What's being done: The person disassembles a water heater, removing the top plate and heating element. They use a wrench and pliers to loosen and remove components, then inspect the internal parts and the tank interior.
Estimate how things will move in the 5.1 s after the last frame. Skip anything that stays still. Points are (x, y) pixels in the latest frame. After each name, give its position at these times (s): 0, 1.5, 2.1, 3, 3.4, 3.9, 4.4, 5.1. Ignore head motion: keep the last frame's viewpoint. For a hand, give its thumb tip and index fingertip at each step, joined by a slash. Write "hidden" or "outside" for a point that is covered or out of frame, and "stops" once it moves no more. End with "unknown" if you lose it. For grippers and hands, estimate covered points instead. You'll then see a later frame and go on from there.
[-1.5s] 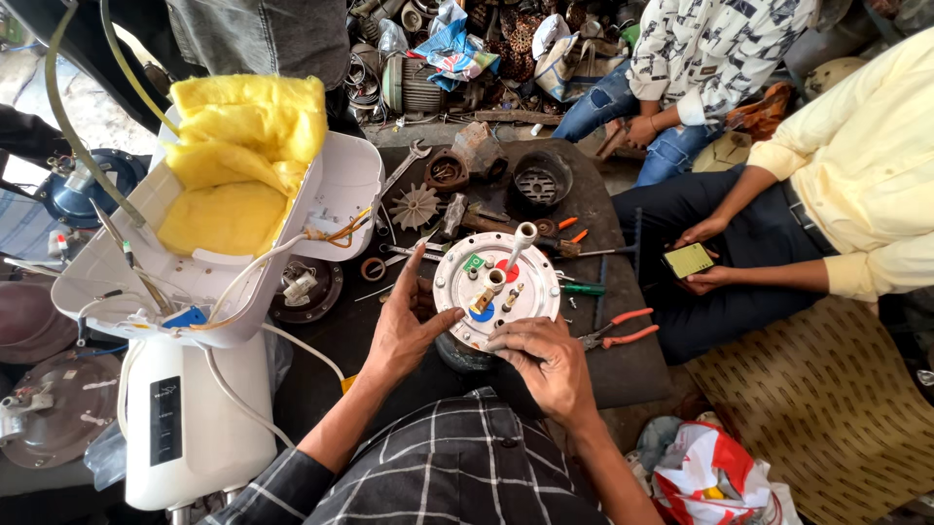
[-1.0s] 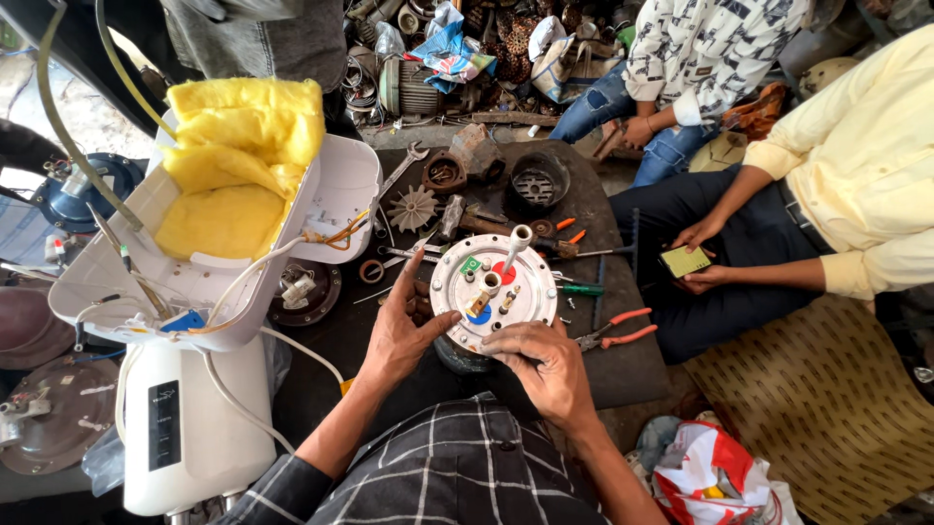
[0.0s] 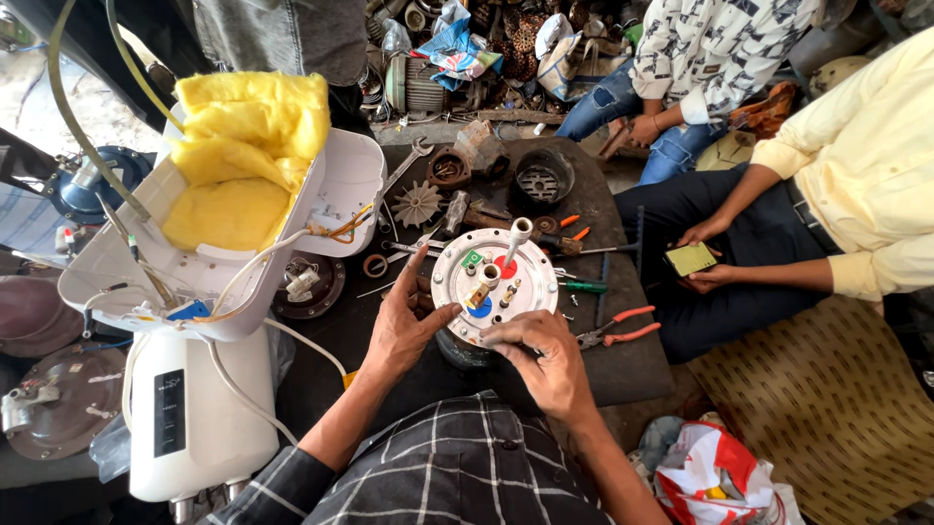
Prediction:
steel water heater tank with white top plate and pipes: (489, 295) (488, 293) (487, 294) (489, 293) (496, 281) (521, 260) (523, 251) (524, 251)
left hand: (461, 310)/(425, 244) (458, 310)/(424, 243) (456, 313)/(423, 245) (481, 257)/(463, 217) (505, 195)/(490, 163) (544, 173)/(526, 153) stops
right hand: (492, 350)/(489, 337) (490, 345)/(489, 333) (480, 361)/(492, 332) (523, 318)/(522, 305) (541, 236)/(550, 234) (570, 207)/(586, 207) stops

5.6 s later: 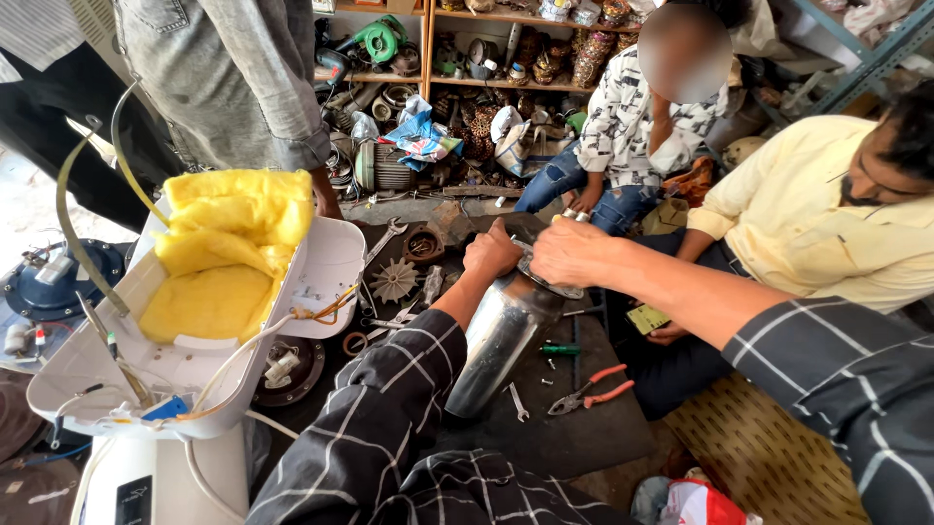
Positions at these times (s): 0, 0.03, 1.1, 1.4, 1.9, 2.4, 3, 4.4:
steel water heater tank with white top plate and pipes: (508, 321) (508, 321) (503, 321) (502, 322) (485, 326) (481, 353) (476, 354) (470, 358)
left hand: (518, 248)/(498, 224) (518, 247)/(498, 223) (512, 250)/(494, 219) (510, 250)/(493, 222) (488, 259)/(469, 219) (463, 308)/(447, 255) (456, 325)/(433, 270) (428, 349)/(402, 305)
right hand: (552, 274)/(561, 271) (551, 273)/(558, 270) (540, 277)/(543, 270) (547, 285)/(542, 275) (574, 280)/(573, 276) (549, 385)/(550, 380) (549, 355)/(553, 344) (546, 358)/(543, 346)

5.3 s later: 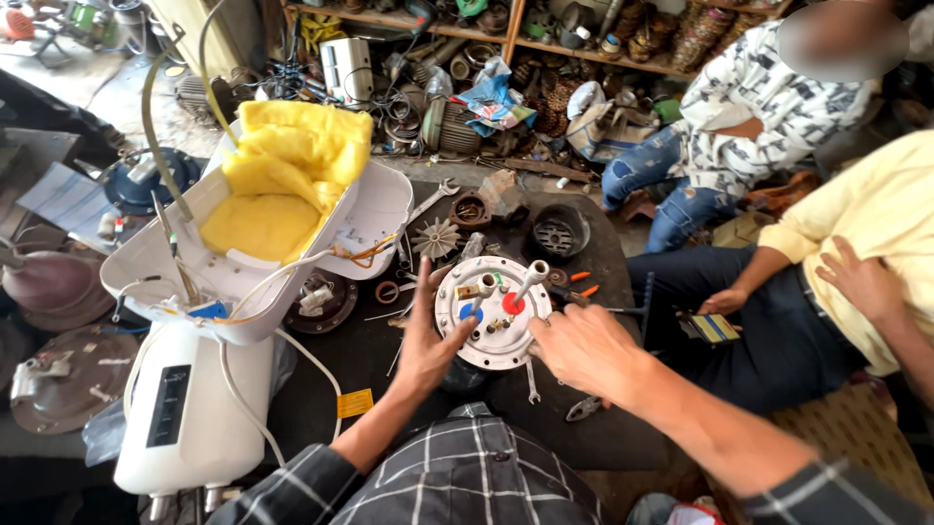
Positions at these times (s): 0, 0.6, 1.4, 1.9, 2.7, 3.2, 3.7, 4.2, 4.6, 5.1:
steel water heater tank with white top plate and pipes: (486, 319) (504, 291) (515, 290) (516, 288) stops
left hand: (475, 321)/(424, 257) (511, 261)/(458, 203) (515, 231)/(466, 184) (515, 231)/(466, 185) (519, 233)/(472, 183) stops
right hand: (536, 350)/(550, 335) (561, 293)/(570, 290) (551, 257)/(558, 246) (555, 252)/(566, 245) (560, 251)/(561, 246) (565, 251)/(564, 248) (566, 251)/(563, 244) (559, 253)/(567, 248) (561, 248)/(570, 242) (569, 246)/(572, 241)

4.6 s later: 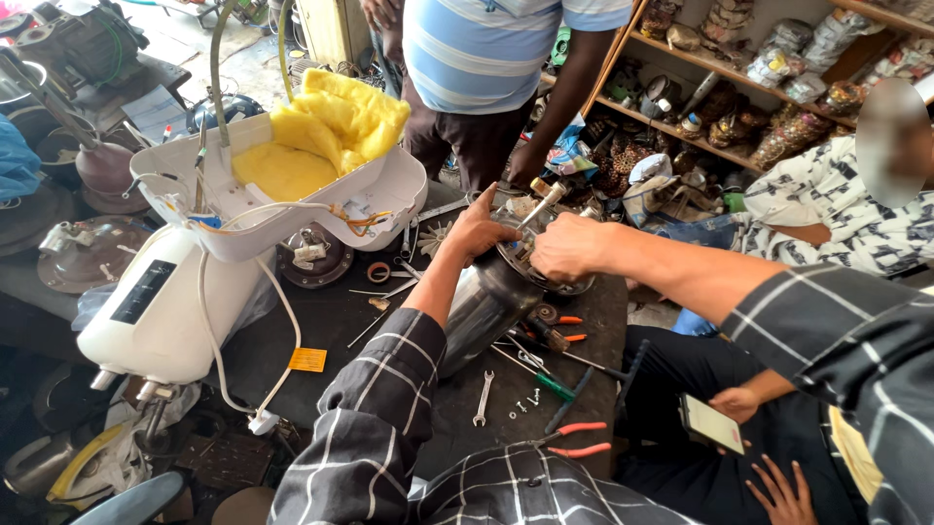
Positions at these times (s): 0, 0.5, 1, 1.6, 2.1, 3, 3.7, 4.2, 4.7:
steel water heater tank with white top plate and pipes: (496, 287) (498, 286) (496, 287) (495, 288) (493, 288) (484, 294) stops
left hand: (517, 239)/(491, 181) (515, 238)/(491, 181) (521, 242)/(497, 182) (518, 242)/(492, 182) (517, 241)/(490, 182) (509, 246)/(482, 186) (507, 252)/(482, 189) stops
right hand: (548, 265)/(560, 263) (557, 266)/(563, 262) (549, 290)/(575, 284) (556, 290)/(558, 277) (553, 282)/(547, 274) (533, 291)/(551, 284) (526, 294)/(553, 292) (543, 311)/(545, 294) (540, 298)/(526, 289)

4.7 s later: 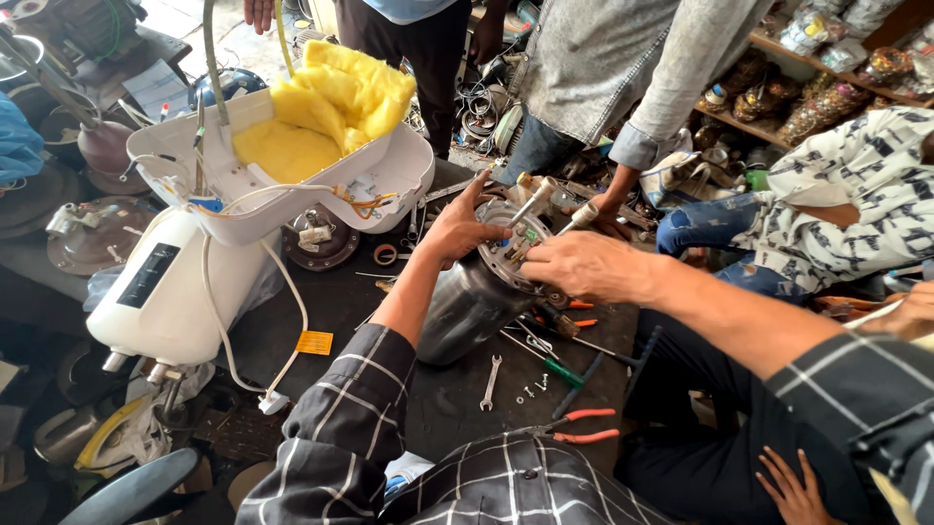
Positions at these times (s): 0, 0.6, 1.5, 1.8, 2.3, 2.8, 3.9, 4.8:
steel water heater tank with white top plate and pipes: (485, 283) (482, 286) (484, 282) (474, 281) (442, 291) stops
left hand: (508, 237)/(485, 167) (505, 240)/(479, 169) (490, 238)/(456, 173) (475, 249)/(445, 181) (431, 283)/(410, 205) (426, 286)/(412, 192) (427, 292)/(417, 197) (427, 291)/(421, 197)
right hand: (548, 283)/(533, 273) (541, 297)/(534, 286) (534, 284)/(531, 272) (501, 291)/(510, 280) (449, 335)/(475, 317) (449, 337)/(452, 324) (445, 342)/(450, 326) (439, 337)/(460, 323)

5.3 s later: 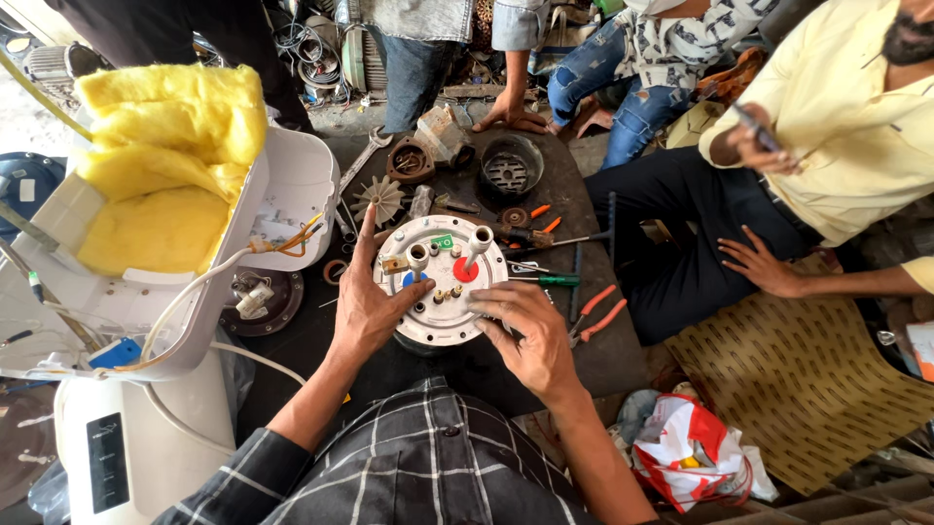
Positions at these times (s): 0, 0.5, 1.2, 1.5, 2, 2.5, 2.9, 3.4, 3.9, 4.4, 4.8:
steel water heater tank with white top plate and pipes: (439, 284) (438, 285) (428, 278) (432, 279) (454, 274) (476, 270) (480, 266) (481, 270) (483, 271) stops
left hand: (431, 287)/(365, 202) (431, 289)/(363, 202) (419, 283)/(344, 199) (422, 284)/(345, 205) (437, 267)/(383, 181) (480, 251)/(423, 165) (498, 246)/(436, 170) (499, 247)/(438, 170) (500, 245)/(439, 172) (511, 246)/(452, 172) (507, 243)/(444, 171)
right hand: (478, 326)/(473, 306) (482, 319)/(483, 307) (540, 319)/(543, 312) (535, 230)/(536, 225) (440, 203)/(454, 194) (487, 191)/(493, 187) (500, 195)/(511, 191) (500, 192)/(510, 190) (495, 188)/(496, 183) (505, 186)/(502, 181) (503, 191)/(505, 185)

